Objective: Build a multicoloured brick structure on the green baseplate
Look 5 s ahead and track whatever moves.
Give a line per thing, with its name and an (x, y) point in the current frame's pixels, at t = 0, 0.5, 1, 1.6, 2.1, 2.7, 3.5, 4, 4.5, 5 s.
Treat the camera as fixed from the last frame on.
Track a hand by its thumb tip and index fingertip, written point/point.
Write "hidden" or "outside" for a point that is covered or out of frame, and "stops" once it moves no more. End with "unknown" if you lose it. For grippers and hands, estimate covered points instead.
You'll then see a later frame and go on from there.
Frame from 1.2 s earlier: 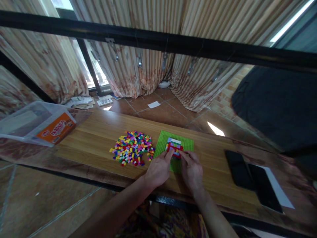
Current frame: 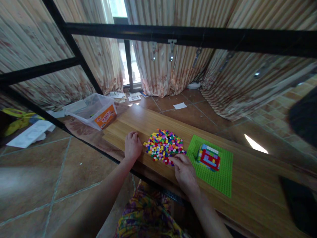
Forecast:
small yellow brick: hidden (174, 161) (193, 158) (218, 161) (215, 159) (215, 158) (215, 159) (214, 159) (214, 163) (214, 163)
right hand: (175, 162)/(168, 159) (176, 161)/(173, 161) (193, 161)/(190, 160) (218, 160)/(214, 160) (215, 161)/(213, 161) (214, 159)/(212, 160) (218, 161)/(216, 161) (216, 161)/(216, 161) (221, 160)/(220, 159) (215, 158)/(217, 158)

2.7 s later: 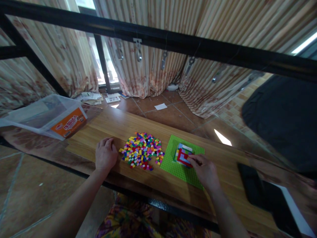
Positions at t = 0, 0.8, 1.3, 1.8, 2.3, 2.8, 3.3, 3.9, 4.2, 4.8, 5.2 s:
right hand: (188, 158)/(187, 159) (192, 160)/(191, 159) (191, 159)/(190, 159) (194, 158)/(194, 156) (190, 157)/(192, 156) (184, 164)/(183, 158) (183, 170)/(180, 162) (180, 169)/(181, 164) (159, 166)/(157, 161) (153, 162)/(152, 159) (158, 145)/(156, 143)

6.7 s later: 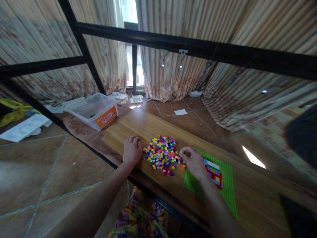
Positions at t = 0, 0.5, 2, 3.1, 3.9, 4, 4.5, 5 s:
pink brick: (180, 153) (183, 161) (181, 168) (179, 154) (231, 182) (235, 184) (223, 175) (220, 174)
left hand: (140, 142)/(141, 139) (185, 166)/(185, 167) (186, 170)/(182, 171) (161, 150)/(164, 152) (167, 167)/(171, 167) (169, 170)/(173, 170) (201, 189)/(211, 176) (200, 190)/(210, 175)
right hand: (181, 153)/(180, 153) (182, 167)/(182, 160) (184, 165)/(180, 170) (181, 156)/(178, 156) (234, 179)/(228, 178) (238, 181)/(233, 182) (227, 174)/(221, 174) (223, 174)/(218, 175)

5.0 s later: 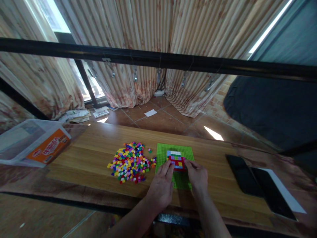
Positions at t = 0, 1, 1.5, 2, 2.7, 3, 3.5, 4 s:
pink brick: hidden hidden hidden hidden (141, 148) (143, 153) (143, 154) (141, 164)
left hand: (170, 183)/(175, 166) (172, 180)/(176, 165) (97, 162)/(96, 155) (101, 162)/(103, 156) (101, 162)/(104, 156) (101, 162)/(103, 157) (98, 162)/(99, 157) (143, 166)/(144, 168)
right hand: (185, 160)/(183, 162) (194, 168)/(191, 169) (172, 180)/(170, 178) (152, 167)/(150, 167) (141, 148)/(139, 148) (143, 153)/(143, 153) (143, 153)/(145, 151) (143, 167)/(145, 162)

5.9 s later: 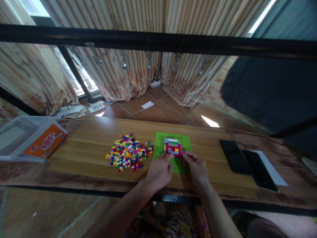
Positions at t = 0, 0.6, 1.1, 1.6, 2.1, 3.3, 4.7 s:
pink brick: (182, 153) (182, 152) (168, 155) (162, 145) (165, 144) stops
left hand: (172, 165)/(175, 157) (168, 164)/(170, 156) (168, 160)/(171, 153) (162, 150)/(164, 147) (164, 148)/(168, 142) (167, 145)/(167, 144) (125, 153)/(125, 153)
right hand: (183, 154)/(183, 153) (183, 153)/(183, 152) (168, 156)/(170, 159) (185, 152)/(185, 154) (190, 148)/(191, 150) (180, 146)/(181, 146) (188, 158)/(187, 161)

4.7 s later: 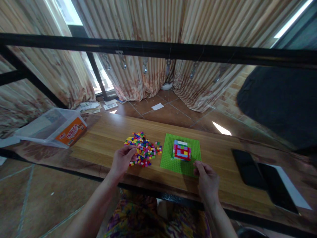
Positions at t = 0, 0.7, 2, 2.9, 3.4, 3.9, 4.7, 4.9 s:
small blue brick: hidden hidden (150, 145) (140, 158) (132, 162) (122, 161) hidden hidden
left hand: (138, 149)/(137, 149) (125, 156)/(126, 155) (125, 156)/(126, 155) (142, 159)/(143, 164) (133, 162)/(134, 167) (124, 159)/(122, 162) (120, 156)/(121, 160) (121, 157)/(121, 160)
right hand: (197, 162)/(195, 164) (148, 142)/(145, 143) (154, 147)/(149, 147) (140, 159)/(142, 160) (150, 147)/(149, 149) (144, 146)/(143, 147) (141, 137)/(139, 134) (142, 138)/(141, 137)

